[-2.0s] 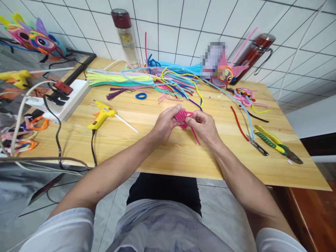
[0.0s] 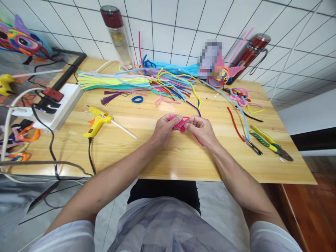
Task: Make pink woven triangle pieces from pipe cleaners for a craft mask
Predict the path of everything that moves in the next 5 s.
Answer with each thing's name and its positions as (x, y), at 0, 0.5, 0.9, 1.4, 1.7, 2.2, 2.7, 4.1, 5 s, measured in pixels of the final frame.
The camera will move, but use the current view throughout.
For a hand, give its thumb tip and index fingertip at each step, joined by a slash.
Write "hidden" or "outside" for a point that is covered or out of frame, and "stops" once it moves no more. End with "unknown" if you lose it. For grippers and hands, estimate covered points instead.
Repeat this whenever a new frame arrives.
pink woven pipe cleaner triangle with loose tail: (179, 123) (180, 123) (179, 122) (181, 125) (182, 122) (184, 126) (184, 128) (179, 123) (180, 122)
left hand: (185, 116)/(179, 120) (185, 117)/(180, 121) (188, 121)/(182, 122) (185, 118)/(181, 123) (182, 124)/(185, 116) (181, 125)/(185, 126) (191, 129)/(186, 129) (183, 121)/(181, 123) (183, 120)/(184, 120)

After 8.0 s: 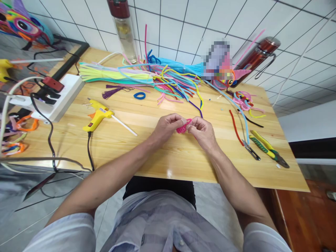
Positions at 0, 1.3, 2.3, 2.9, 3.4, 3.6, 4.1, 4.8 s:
left hand: (190, 121)/(185, 125) (186, 117)/(185, 121) (189, 131)/(185, 131) (189, 129)/(185, 131) (185, 120)/(183, 122) (182, 122)/(183, 124) (183, 121)/(184, 121) (188, 118)/(183, 121)
right hand: (185, 126)/(190, 129) (188, 123)/(191, 126) (190, 119)/(192, 121) (189, 120)/(191, 122) (191, 123)/(189, 125) (197, 118)/(191, 129) (182, 126)/(187, 132) (184, 125)/(189, 131)

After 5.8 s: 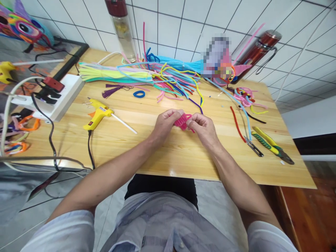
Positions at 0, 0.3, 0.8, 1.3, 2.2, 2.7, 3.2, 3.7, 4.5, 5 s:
pink woven pipe cleaner triangle with loose tail: (182, 121) (183, 121) (182, 122) (185, 120) (193, 111) (187, 114) (185, 114) (186, 118) (192, 115) (194, 116)
pink woven pipe cleaner triangle: (183, 127) hidden hidden hidden (182, 123) (180, 116) (182, 116) (182, 120) (184, 118) (185, 118)
left hand: (186, 110)/(182, 117) (188, 116)/(183, 116) (188, 116)/(183, 117) (187, 110)/(185, 116) (181, 126)/(179, 122) (186, 123)/(181, 112) (190, 123)/(185, 110) (188, 109)/(188, 115) (192, 122)/(186, 117) (189, 123)/(187, 108)
right hand: (184, 121)/(189, 126) (186, 122)/(189, 125) (186, 123)/(189, 125) (193, 117)/(194, 119) (196, 109)/(198, 107) (191, 110)/(191, 108) (189, 113)/(189, 111) (189, 117)/(190, 116) (193, 116)/(194, 107) (190, 117)/(190, 111)

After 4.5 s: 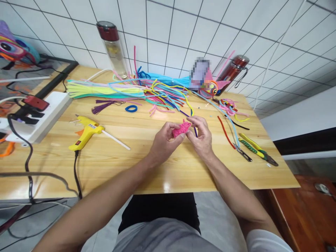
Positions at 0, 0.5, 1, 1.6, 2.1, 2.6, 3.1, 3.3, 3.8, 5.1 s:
pink woven pipe cleaner triangle: (177, 132) (178, 131) (177, 129) (180, 125) (179, 126) (180, 127) (181, 128) (182, 129) (181, 129) (176, 132)
left hand: (185, 134)/(179, 130) (182, 135)/(179, 121) (178, 132)/(181, 122) (179, 127)/(175, 114) (181, 126)/(180, 122) (181, 130)/(181, 120) (182, 130)/(181, 121) (182, 132)/(184, 118) (182, 132)/(183, 123) (185, 131)/(180, 133)

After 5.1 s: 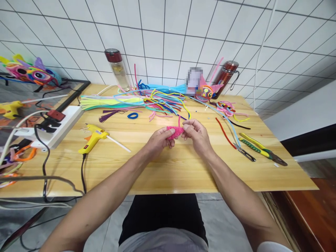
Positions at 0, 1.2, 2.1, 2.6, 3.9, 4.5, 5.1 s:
left hand: (178, 131)/(176, 134) (179, 132)/(181, 139) (177, 130)/(178, 129) (177, 131)/(174, 125) (177, 131)/(173, 130) (177, 131)/(175, 126) (176, 130)/(175, 126)
right hand: (180, 126)/(184, 125) (179, 129)/(182, 132) (179, 130)/(182, 128) (177, 131)/(180, 131) (172, 134)/(178, 135) (172, 133)/(177, 134) (171, 133)/(175, 131)

